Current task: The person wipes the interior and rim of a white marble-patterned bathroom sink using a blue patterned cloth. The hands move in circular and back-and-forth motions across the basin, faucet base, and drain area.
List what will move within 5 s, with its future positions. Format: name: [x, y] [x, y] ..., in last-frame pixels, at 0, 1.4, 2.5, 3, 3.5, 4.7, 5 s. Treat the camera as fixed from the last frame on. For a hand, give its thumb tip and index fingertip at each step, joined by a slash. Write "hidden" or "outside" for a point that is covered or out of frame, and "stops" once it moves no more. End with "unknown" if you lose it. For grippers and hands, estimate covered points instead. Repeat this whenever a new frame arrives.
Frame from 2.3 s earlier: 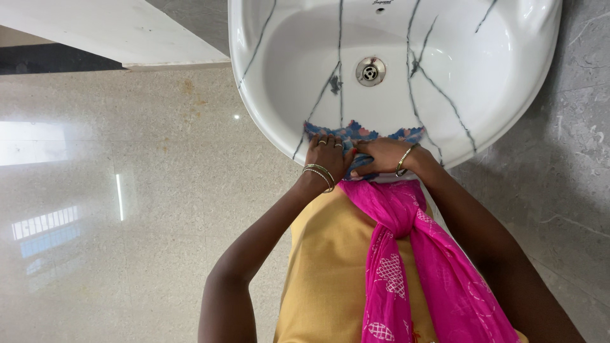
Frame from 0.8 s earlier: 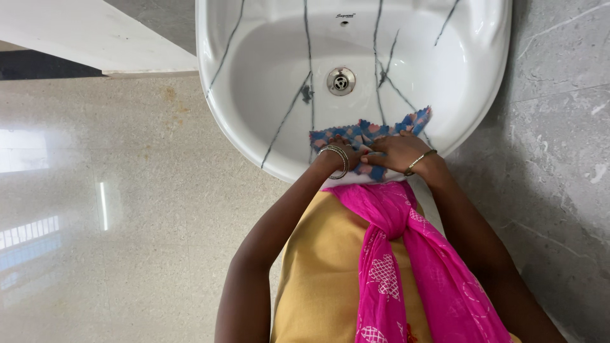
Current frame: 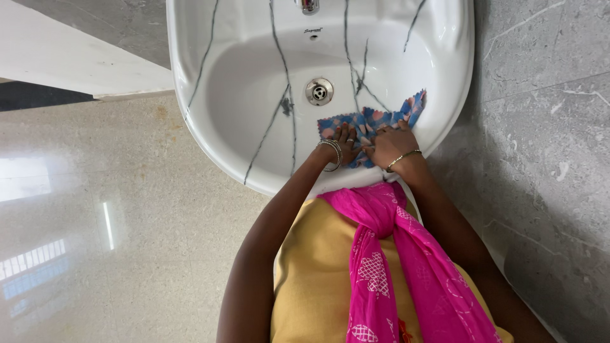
blue patterned cloth: [372, 130] [399, 113] [424, 87] [436, 72] [440, 54] [444, 24] [442, 18]
left hand: [362, 150]/[355, 132] [385, 139]/[378, 116] [411, 121]/[406, 92] [430, 107]/[423, 75] [433, 97]/[426, 58] [447, 63]/[445, 7] [444, 56]/outside
right hand: [366, 150]/[379, 147] [395, 138]/[400, 129] [423, 109]/[449, 74] [430, 95]/[452, 58] [440, 72]/[463, 30] [451, 33]/outside [449, 21]/outside

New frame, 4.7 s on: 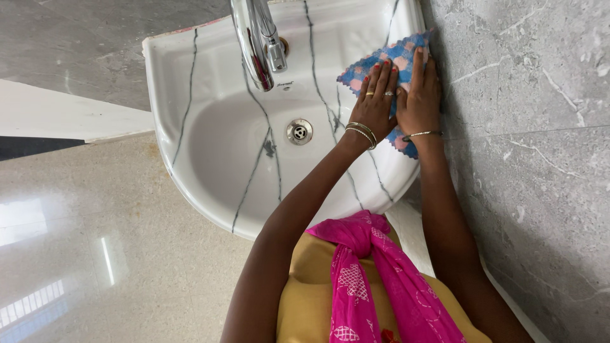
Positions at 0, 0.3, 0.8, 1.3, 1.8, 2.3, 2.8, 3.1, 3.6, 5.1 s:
blue patterned cloth: [394, 82] [392, 76] [390, 66] [387, 56] [380, 49] [374, 42] [364, 47] [362, 51] [356, 41] [349, 52]
left hand: [403, 113]/[392, 68] [400, 107]/[390, 58] [396, 93]/[385, 47] [396, 81]/[384, 34] [385, 63]/[375, 28] [366, 55]/[361, 23] [351, 57]/[343, 28] [345, 56]/[336, 27] [336, 45]/[317, 16] [325, 59]/[295, 36]
right hand: [402, 88]/[422, 48] [399, 78]/[418, 39] [398, 65]/[417, 22] [394, 56]/[416, 13] [387, 45]/outside [383, 31]/outside [359, 38]/[368, 11] [352, 44]/[364, 12] [344, 34]/outside [329, 55]/[343, 22]

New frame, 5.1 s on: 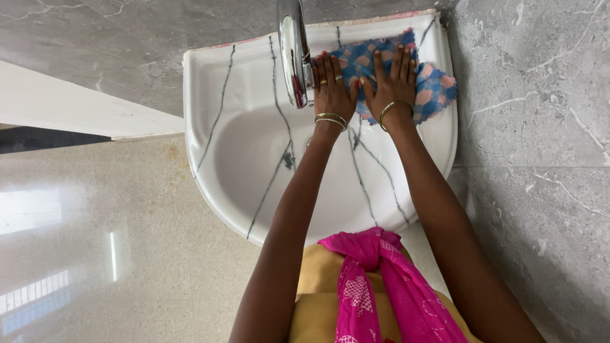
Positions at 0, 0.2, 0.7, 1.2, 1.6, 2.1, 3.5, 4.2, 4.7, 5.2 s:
blue patterned cloth: [381, 77] [385, 101] [388, 112] [398, 123] [409, 131] [415, 149] [387, 182] [362, 190] [346, 191] [324, 192]
left hand: [356, 80]/[331, 56] [364, 100]/[338, 75] [383, 114]/[353, 80] [399, 127]/[375, 92] [410, 142]/[387, 118] [411, 171]/[415, 153] [386, 194]/[366, 173] [361, 200]/[342, 179] [345, 202]/[325, 178] [320, 202]/[303, 177]
right hand: [362, 78]/[379, 48] [381, 112]/[382, 79] [393, 127]/[386, 94] [407, 148]/[397, 115] [411, 167]/[412, 129] [415, 182]/[419, 148] [386, 202]/[379, 187] [360, 213]/[357, 197] [340, 217]/[342, 197] [318, 213]/[320, 197]

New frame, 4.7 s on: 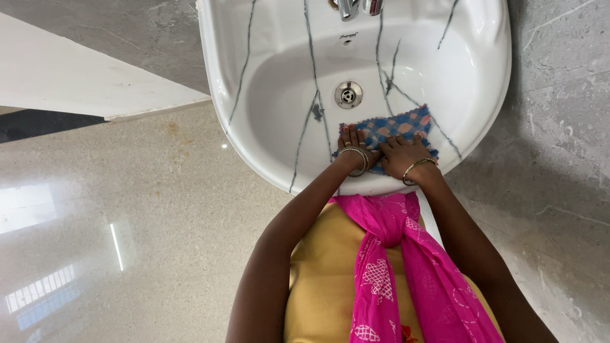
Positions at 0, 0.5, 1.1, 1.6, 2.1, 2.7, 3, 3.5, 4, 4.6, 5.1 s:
blue patterned cloth: [385, 137] [361, 141] [340, 142] [317, 143] [304, 139] [284, 129] [285, 117] [287, 113] [289, 123] [299, 138] [324, 152]
left hand: [383, 151]/[358, 130] [356, 154]/[335, 131] [332, 152]/[330, 132] [310, 158]/[306, 135] [299, 155]/[290, 132] [281, 153]/[270, 119] [272, 136]/[271, 105] [278, 135]/[273, 101] [284, 146]/[272, 115] [297, 158]/[283, 133] [321, 172]/[307, 153]
right hand: [384, 162]/[382, 143] [359, 161]/[358, 146] [330, 163]/[329, 150] [305, 164]/[308, 147] [292, 161]/[293, 142] [277, 155]/[274, 135] [273, 140]/[274, 114] [274, 134]/[274, 106] [279, 148]/[277, 126] [290, 162]/[289, 142] [323, 177]/[317, 164]

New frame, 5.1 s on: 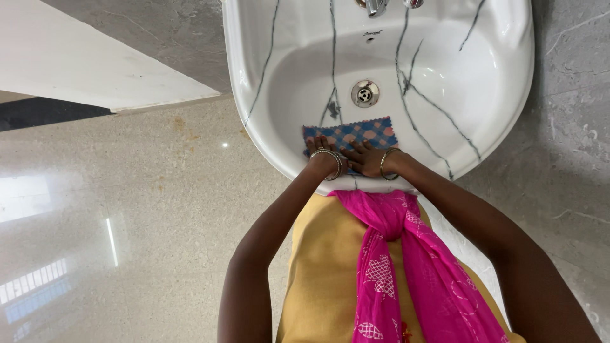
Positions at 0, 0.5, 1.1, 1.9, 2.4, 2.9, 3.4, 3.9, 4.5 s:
blue patterned cloth: [351, 142] [382, 143] [406, 126] [435, 94] [431, 91] [429, 105] [407, 129] [369, 143] [327, 144]
left hand: [347, 162]/[331, 143] [376, 168]/[363, 148] [399, 157]/[384, 131] [427, 130]/[428, 103] [429, 121]/[423, 95] [423, 144]/[417, 115] [399, 166]/[397, 141] [365, 173]/[354, 151] [327, 164]/[316, 148]
right hand: [350, 167]/[342, 154] [380, 170]/[377, 153] [406, 159]/[405, 135] [446, 116]/[448, 82] [438, 102]/[425, 74] [429, 136]/[425, 104] [400, 159]/[399, 133] [367, 171]/[362, 149] [330, 165]/[324, 149]

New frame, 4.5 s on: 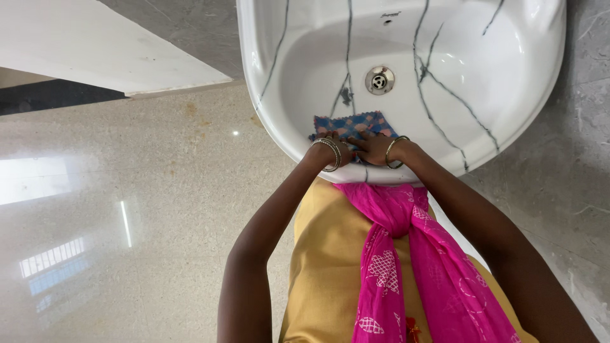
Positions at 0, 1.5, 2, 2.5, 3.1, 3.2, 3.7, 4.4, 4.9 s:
blue patterned cloth: [353, 133] [297, 104] [285, 84] [273, 62] [281, 46] [282, 46] [291, 28] [292, 8] [296, 12]
left hand: [352, 154]/[341, 138] [302, 125]/[295, 100] [294, 111]/[279, 74] [284, 86]/[260, 54] [283, 53]/[252, 32] [285, 52]/[253, 30] [287, 23]/outside [278, 4]/outside [286, 4]/outside
right hand: [356, 154]/[349, 138] [303, 128]/[299, 109] [294, 112]/[284, 87] [285, 96]/[274, 62] [269, 63]/[267, 29] [272, 59]/[268, 22] [278, 33]/[275, 0] [274, 13]/outside [287, 16]/outside

